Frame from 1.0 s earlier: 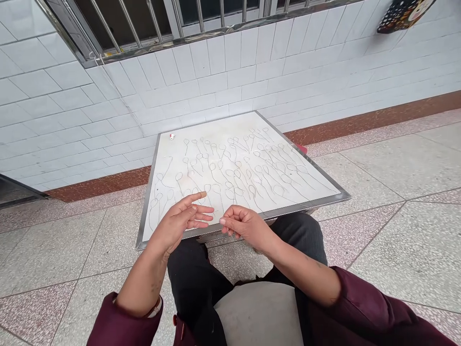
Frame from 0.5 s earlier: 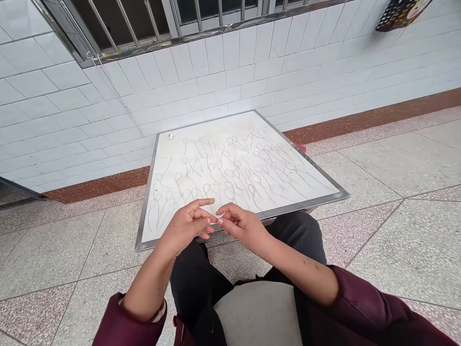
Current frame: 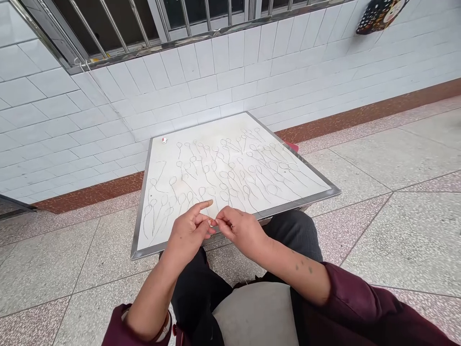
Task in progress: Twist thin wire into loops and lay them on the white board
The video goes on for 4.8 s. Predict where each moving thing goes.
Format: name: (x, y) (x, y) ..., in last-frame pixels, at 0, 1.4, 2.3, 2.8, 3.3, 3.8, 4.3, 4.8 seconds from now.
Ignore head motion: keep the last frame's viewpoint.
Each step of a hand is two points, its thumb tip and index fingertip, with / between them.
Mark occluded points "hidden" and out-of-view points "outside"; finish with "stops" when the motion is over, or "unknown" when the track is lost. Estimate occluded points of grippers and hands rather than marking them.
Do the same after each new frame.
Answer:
thin silver wire: (215, 224) (214, 218) (211, 221) (213, 222) (224, 253) (206, 231) (205, 223) (203, 216)
left hand: (212, 220)/(213, 204) (214, 212)/(209, 196) (212, 211)/(207, 198) (215, 211)/(206, 195) (213, 217)/(205, 200) (202, 210)/(195, 196) (200, 205)/(193, 193) (194, 203)/(186, 189)
right hand: (220, 222)/(220, 224) (220, 218)/(215, 217) (219, 222)/(215, 226) (218, 224)/(215, 223) (207, 233)/(210, 236) (208, 237)/(205, 239) (210, 232)/(201, 232) (213, 228)/(204, 228)

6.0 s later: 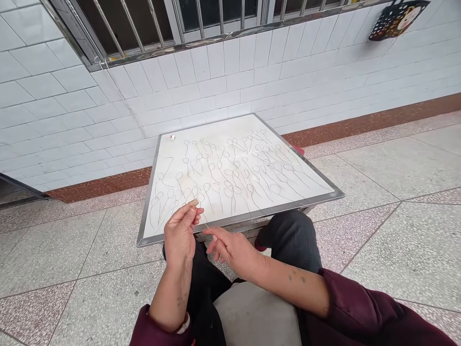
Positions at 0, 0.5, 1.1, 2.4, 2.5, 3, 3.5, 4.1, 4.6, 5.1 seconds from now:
thin silver wire: (204, 226) (201, 231) (218, 237) (229, 233) (229, 233) (226, 226) (221, 224) (221, 230) (229, 246) (230, 245)
left hand: (198, 206)/(196, 202) (201, 213)/(199, 208) (221, 221)/(225, 220) (200, 229)/(194, 217) (199, 229)/(194, 217) (197, 227)/(189, 216) (195, 228)/(189, 212) (194, 230)/(187, 213) (195, 221)/(186, 207) (197, 221)/(188, 208)
right hand: (214, 243)/(202, 236) (234, 229)/(223, 226) (216, 218)/(211, 220) (225, 215)/(215, 214) (225, 215)/(215, 214) (225, 214)/(216, 216) (225, 215)/(216, 219) (222, 217)/(215, 217) (221, 214)/(215, 214) (222, 206)/(217, 206)

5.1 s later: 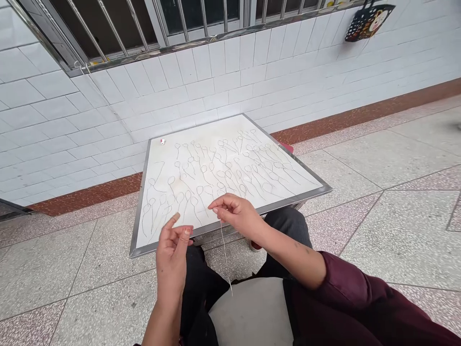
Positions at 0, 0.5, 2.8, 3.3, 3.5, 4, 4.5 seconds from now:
thin silver wire: (225, 250) (224, 235) (168, 170) stops
thin silver wire with loop: hidden hidden (183, 171) (181, 168) (182, 160) (194, 209) (215, 246)
left hand: (190, 228)/(181, 215) (231, 258)/(233, 255) unknown
right hand: (214, 211)/(210, 211) (218, 200)/(214, 199) (179, 162)/(181, 162) (176, 159)/(178, 158) (181, 147)/(180, 149) (191, 183)/(192, 184) (204, 214)/(202, 208)

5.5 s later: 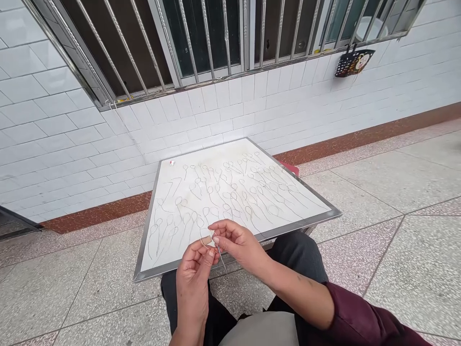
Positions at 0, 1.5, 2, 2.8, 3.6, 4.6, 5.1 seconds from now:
thin silver wire with loop: (219, 252) (203, 258) (206, 266) (209, 263) (233, 269) (217, 272) (226, 295)
left hand: (213, 248)/(210, 240) (202, 259)/(198, 236) (203, 263)/(204, 242) (208, 256)/(210, 238) (208, 244)/(198, 229) (219, 242)/(205, 224) (219, 246)/(210, 229)
right hand: (213, 239)/(209, 231) (213, 250)/(202, 251) (224, 252)/(209, 264) (225, 249)/(212, 258) (215, 243)/(214, 243) (218, 238)/(211, 236) (225, 240)/(216, 243)

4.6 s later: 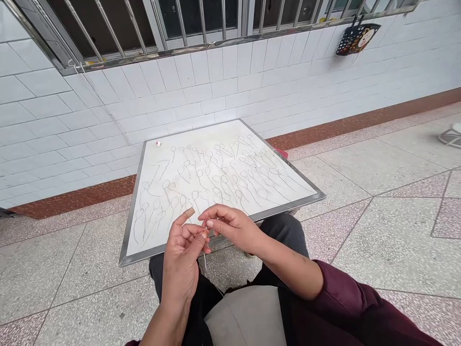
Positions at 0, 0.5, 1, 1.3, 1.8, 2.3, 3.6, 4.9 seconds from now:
thin silver wire with loop: (205, 259) (214, 283) (208, 282) (209, 280) (209, 285) (209, 284) (215, 272) (201, 240)
left hand: (207, 229)/(193, 210) (208, 234)/(198, 216) (212, 245)/(202, 221) (214, 248)/(206, 223) (210, 245)/(199, 222) (212, 247)/(202, 224) (182, 232)/(170, 216) (193, 238)/(191, 221)
right hand: (206, 224)/(199, 222) (214, 227)/(205, 230) (219, 239)/(211, 249) (222, 234)/(215, 248) (215, 249)/(212, 250) (214, 247)/(212, 252) (196, 240)/(194, 237) (209, 234)/(201, 235)

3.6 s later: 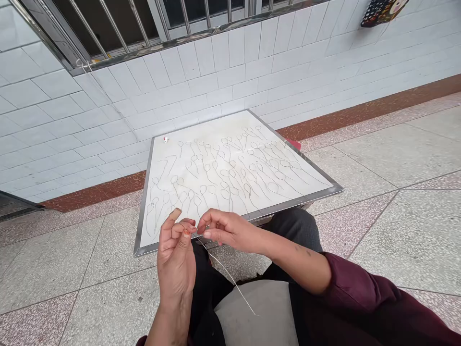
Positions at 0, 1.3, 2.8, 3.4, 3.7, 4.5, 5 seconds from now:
thin silver wire with loop: (222, 266) (208, 234) (215, 226) (212, 225) (211, 226) (212, 229) (212, 230)
left hand: (189, 226)/(177, 211) (200, 232)/(198, 216) (215, 218)/(211, 203) (211, 214)/(206, 201) (209, 214)/(207, 203) stops
right hand: (203, 235)/(201, 231) (216, 228)/(208, 229) (221, 228)/(218, 222) (218, 227)/(214, 227) (218, 227)/(213, 226) (219, 231)/(219, 239) (220, 233)/(218, 237)

